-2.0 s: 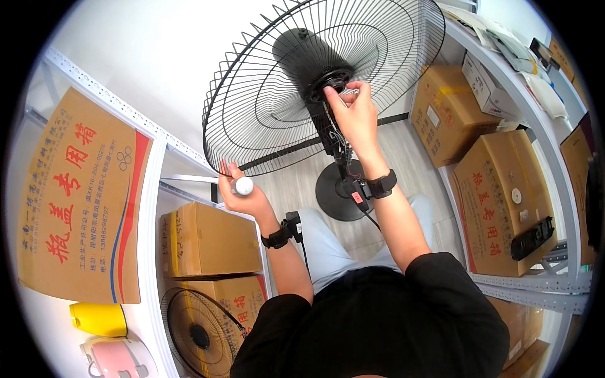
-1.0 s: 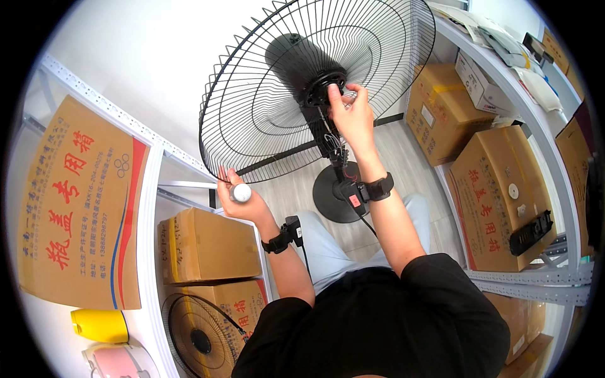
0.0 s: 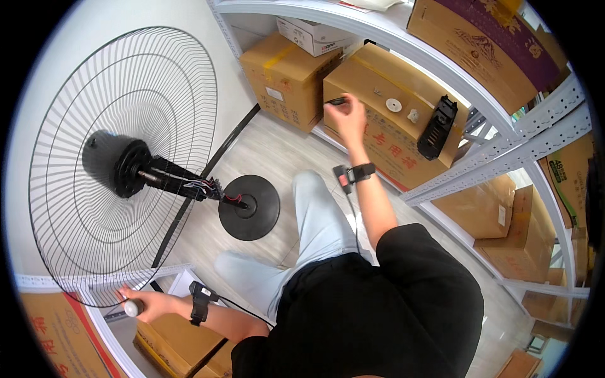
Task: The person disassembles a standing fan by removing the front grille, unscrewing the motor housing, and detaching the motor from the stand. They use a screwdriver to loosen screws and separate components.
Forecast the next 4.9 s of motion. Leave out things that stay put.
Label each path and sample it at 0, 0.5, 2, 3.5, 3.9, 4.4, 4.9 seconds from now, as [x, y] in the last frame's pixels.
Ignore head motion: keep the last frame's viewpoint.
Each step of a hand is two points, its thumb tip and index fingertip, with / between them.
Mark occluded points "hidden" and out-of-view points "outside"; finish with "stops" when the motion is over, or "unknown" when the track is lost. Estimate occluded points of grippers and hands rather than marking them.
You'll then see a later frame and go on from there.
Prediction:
black wire rear fan grille: [131, 168] [129, 180] [168, 320] [146, 354] [154, 359] stops
black plastic locking nut: [337, 101] [352, 88] stops
gray and white screwdriver: [135, 307] [136, 310] [177, 368] outside [184, 350] [189, 284] [223, 150]
left hand: [121, 290]/[118, 291] [123, 290]/[120, 293] [175, 363]/[168, 365] outside [188, 351]/[173, 351] [185, 284]/[162, 269] [136, 192]/[109, 190]
right hand: [328, 108]/[343, 95] [348, 94]/[358, 84] [230, 184]/[215, 152] [148, 310]/[144, 295] [158, 311]/[169, 309] [195, 296]/[182, 283] [230, 174]/[224, 153]

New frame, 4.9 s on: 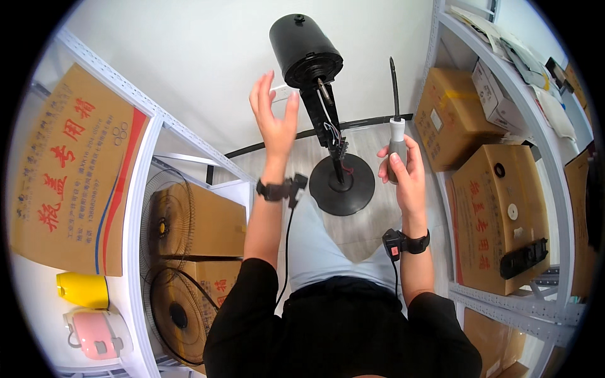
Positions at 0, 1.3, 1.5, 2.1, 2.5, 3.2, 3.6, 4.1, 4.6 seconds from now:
gray and white screwdriver: [397, 132] [368, 91] [361, 85] [352, 87] [362, 111] [345, 105] [342, 113] [343, 109] [350, 85]
black standing fan motor on its stand: [305, 51] [313, 45] [312, 46] [305, 52] [302, 56] [302, 69] [305, 74] [302, 70] [309, 48]
left hand: [296, 96]/[273, 73] [305, 52]/[295, 30] [304, 57]/[290, 33] [304, 95]/[286, 78] [318, 97]/[311, 85] [304, 111]/[306, 102] [299, 108]/[300, 100] [292, 109]/[293, 102] [282, 84]/[265, 66]
right hand: [389, 155]/[393, 134] [351, 97]/[354, 86] [344, 89]/[346, 76] [339, 93]/[338, 84] [348, 112]/[354, 112] [333, 103]/[335, 98] [329, 106]/[329, 104] [333, 105]/[335, 100] [333, 85]/[333, 75]

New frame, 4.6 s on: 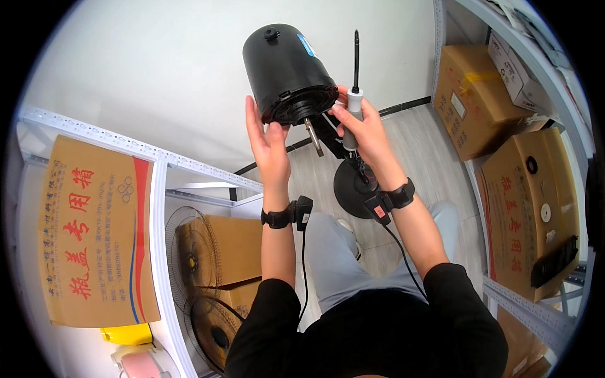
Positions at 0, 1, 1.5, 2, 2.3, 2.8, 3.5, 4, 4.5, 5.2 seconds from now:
gray and white screwdriver: [354, 102] [349, 99] [365, 105] [367, 115] [369, 149] [391, 138] [349, 78] [340, 55] [353, 65] [353, 114]
black standing fan motor on its stand: [288, 74] [291, 71] [293, 74] [295, 70] [296, 68] [299, 63] [289, 64] [283, 60] [284, 66] [280, 70]
left hand: [272, 121]/[247, 100] [262, 114]/[270, 115] [267, 116]/[276, 116] [293, 123]/[289, 111] [298, 118]/[288, 108] [310, 119]/[284, 98] [291, 105]/[254, 47] [282, 77]/[248, 48] [283, 51]/[291, 35] [283, 40]/[291, 31]
right hand: [334, 107]/[332, 92] [328, 103]/[328, 98] [357, 95]/[336, 98] [357, 107]/[340, 105] [353, 162]/[350, 144] [376, 145]/[379, 122] [322, 85]/[326, 57] [315, 56]/[316, 46] [333, 85]/[339, 66] [368, 147]/[372, 113]

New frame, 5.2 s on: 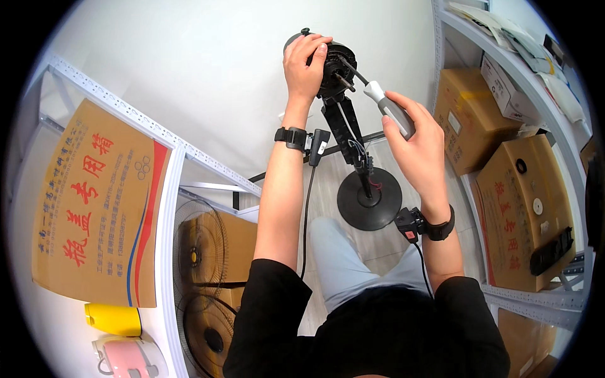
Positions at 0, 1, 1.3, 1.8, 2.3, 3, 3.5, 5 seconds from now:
gray and white screwdriver: [378, 95] [373, 92] [367, 93] [362, 90] [375, 84] [368, 78] [368, 80] [380, 86]
left hand: [324, 45]/[329, 40] [323, 48]/[327, 42] [323, 47]/[328, 42] [321, 48]/[327, 42] [317, 44]/[329, 42] [314, 44]/[326, 41] stops
right hand: [389, 119]/[391, 96] [390, 102]/[384, 95] [379, 113]/[382, 90] [370, 112]/[374, 95] [393, 85]/[405, 79] [379, 98]/[391, 81] [383, 104]/[386, 91] [392, 93]/[412, 79]

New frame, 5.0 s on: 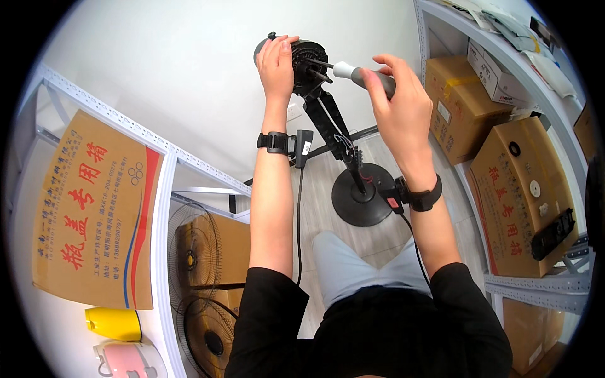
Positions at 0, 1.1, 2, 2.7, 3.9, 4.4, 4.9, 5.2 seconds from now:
gray and white screwdriver: [349, 72] [349, 81] [366, 83] [376, 83] [361, 77] [364, 76] stops
left hand: [285, 43]/[297, 40] [287, 45]/[295, 39] [304, 57]/[310, 49] [304, 53]/[308, 53] stops
right hand: [362, 77]/[380, 62] [360, 96]/[375, 81] [384, 101]/[392, 91] [391, 97]/[398, 90] [371, 93]/[389, 81] [380, 93]/[394, 78] [385, 92]/[395, 79] [380, 91]/[391, 80]

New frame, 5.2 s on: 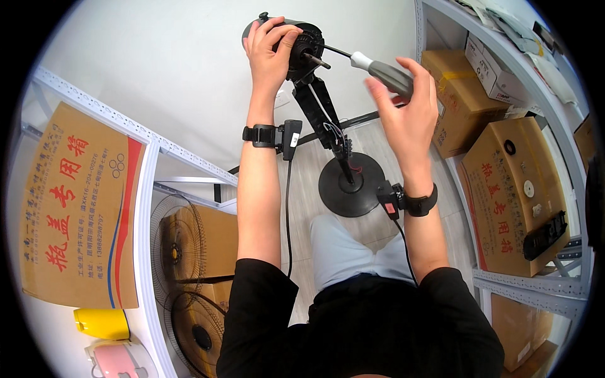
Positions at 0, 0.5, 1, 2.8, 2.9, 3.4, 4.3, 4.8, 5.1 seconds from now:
gray and white screwdriver: [365, 63] [365, 61] [363, 60] [365, 64] [367, 65] [364, 72] [378, 111] [354, 109] [338, 98]
small screw: hidden hidden hidden hidden hidden hidden [322, 93] [292, 94] [295, 96]
left hand: [297, 33]/[299, 32] [297, 32]/[299, 31] [299, 33]/[301, 32] [295, 33]/[298, 32] [286, 34]/[292, 30] [307, 84]/[314, 79] [317, 88]/[323, 83] [288, 100]/[290, 95] [292, 100]/[293, 93]
right hand: [378, 78]/[392, 67] [383, 81]/[396, 66] [381, 78]/[395, 59] [385, 80]/[398, 66] [384, 84]/[396, 69] [383, 99]/[386, 88] [400, 131]/[403, 121] [380, 139]/[380, 134] [362, 127]/[361, 122]

